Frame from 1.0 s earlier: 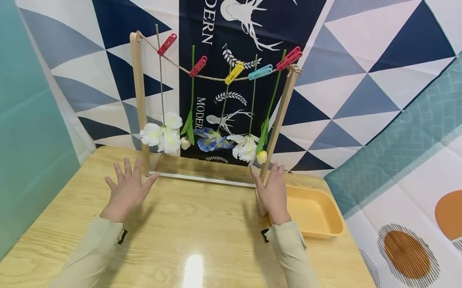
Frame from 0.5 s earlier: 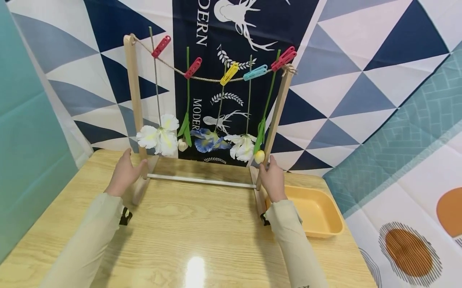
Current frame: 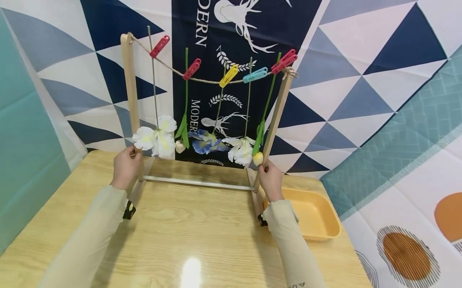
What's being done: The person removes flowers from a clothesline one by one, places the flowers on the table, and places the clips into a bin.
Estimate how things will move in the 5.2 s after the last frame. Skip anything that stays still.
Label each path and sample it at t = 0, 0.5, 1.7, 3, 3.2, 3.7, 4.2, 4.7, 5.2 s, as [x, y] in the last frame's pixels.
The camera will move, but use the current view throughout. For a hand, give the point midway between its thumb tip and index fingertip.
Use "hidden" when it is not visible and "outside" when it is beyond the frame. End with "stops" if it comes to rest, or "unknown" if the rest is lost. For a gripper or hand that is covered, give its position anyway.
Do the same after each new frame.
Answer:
wooden clothesline rack: [199, 183] [197, 185] [196, 194] [195, 198] stops
white iris flower: [156, 136] [156, 136] [156, 136] [156, 136] [156, 136] [156, 136] [156, 136] [149, 146] [148, 151]
red clothespin: [160, 46] [160, 46] [160, 46] [160, 46] [160, 46] [160, 46] [148, 55] stops
left hand: [146, 151] [145, 152] [140, 159] [147, 111] [147, 104] [156, 93] [154, 89] [156, 89] [156, 95]
right hand: [268, 165] [269, 167] [271, 177] [236, 138] [221, 116] [179, 50] [165, 40] [162, 45] [162, 51]

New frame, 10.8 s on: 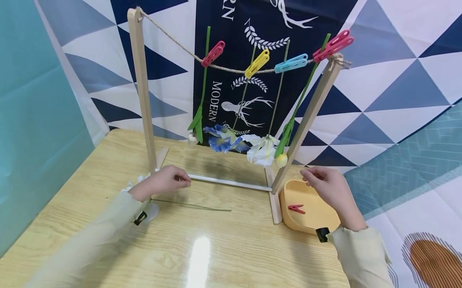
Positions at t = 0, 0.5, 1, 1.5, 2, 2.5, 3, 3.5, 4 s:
pale tulip with green leaves: [199, 114] [199, 114] [199, 114] [199, 114] [200, 113] [200, 114] [199, 115] [198, 116] [191, 121]
left hand: [197, 184] [196, 129] [204, 102] [207, 95] [211, 93] [212, 93] [212, 92] [213, 91] [207, 94]
right hand: [309, 172] [298, 142] [275, 92] [236, 42] [226, 51] [225, 51] [224, 52] [226, 49] [230, 41]

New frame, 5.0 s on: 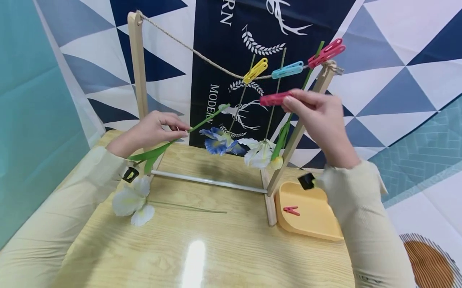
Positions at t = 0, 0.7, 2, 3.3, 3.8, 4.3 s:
pale tulip with green leaves: [163, 149] [164, 181] [159, 191] [164, 201] stops
red clothespin: [274, 99] [307, 189] [293, 205] [293, 210] stops
left hand: [196, 133] [202, 184] [197, 202] [199, 194] [208, 148] [228, 130]
right hand: [293, 98] [323, 188] [305, 205] [319, 183] [308, 165] [296, 132]

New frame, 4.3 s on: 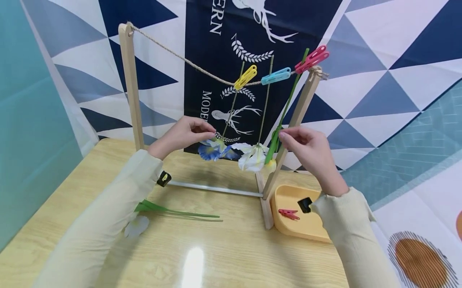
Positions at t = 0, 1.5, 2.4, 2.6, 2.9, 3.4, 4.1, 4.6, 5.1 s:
blue iris flower: [216, 150] [216, 150] [209, 150] [207, 151] [204, 152] [193, 158] [169, 176] [157, 197] [144, 190]
yellow clothespin: [245, 78] [245, 79] [246, 80] [246, 80] [246, 78] [257, 63] [287, 97] [301, 156] [300, 192]
left hand: [221, 134] [241, 114] [241, 116] [240, 115] [239, 115] [227, 122] [215, 155] [206, 181] [195, 194]
right hand: [287, 135] [257, 74] [256, 77] [256, 77] [256, 75] [269, 58] [303, 96] [315, 157] [312, 193]

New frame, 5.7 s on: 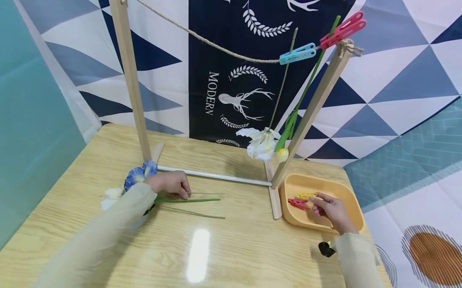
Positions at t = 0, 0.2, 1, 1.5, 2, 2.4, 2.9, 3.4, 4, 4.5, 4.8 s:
white iris flower: [260, 143] [260, 143] [260, 143] [260, 143] [260, 143] [260, 143] [262, 146] [254, 146] [244, 145] [235, 147] [221, 148]
left hand: [196, 198] [196, 198] [200, 198] [211, 185] [242, 152] [274, 113] [289, 109] [281, 113] [271, 116] [261, 119] [251, 120]
right hand: [320, 195] [319, 195] [315, 202] [333, 188] [353, 144] [339, 81] [316, 48] [311, 59] [312, 58] [310, 57] [311, 52]

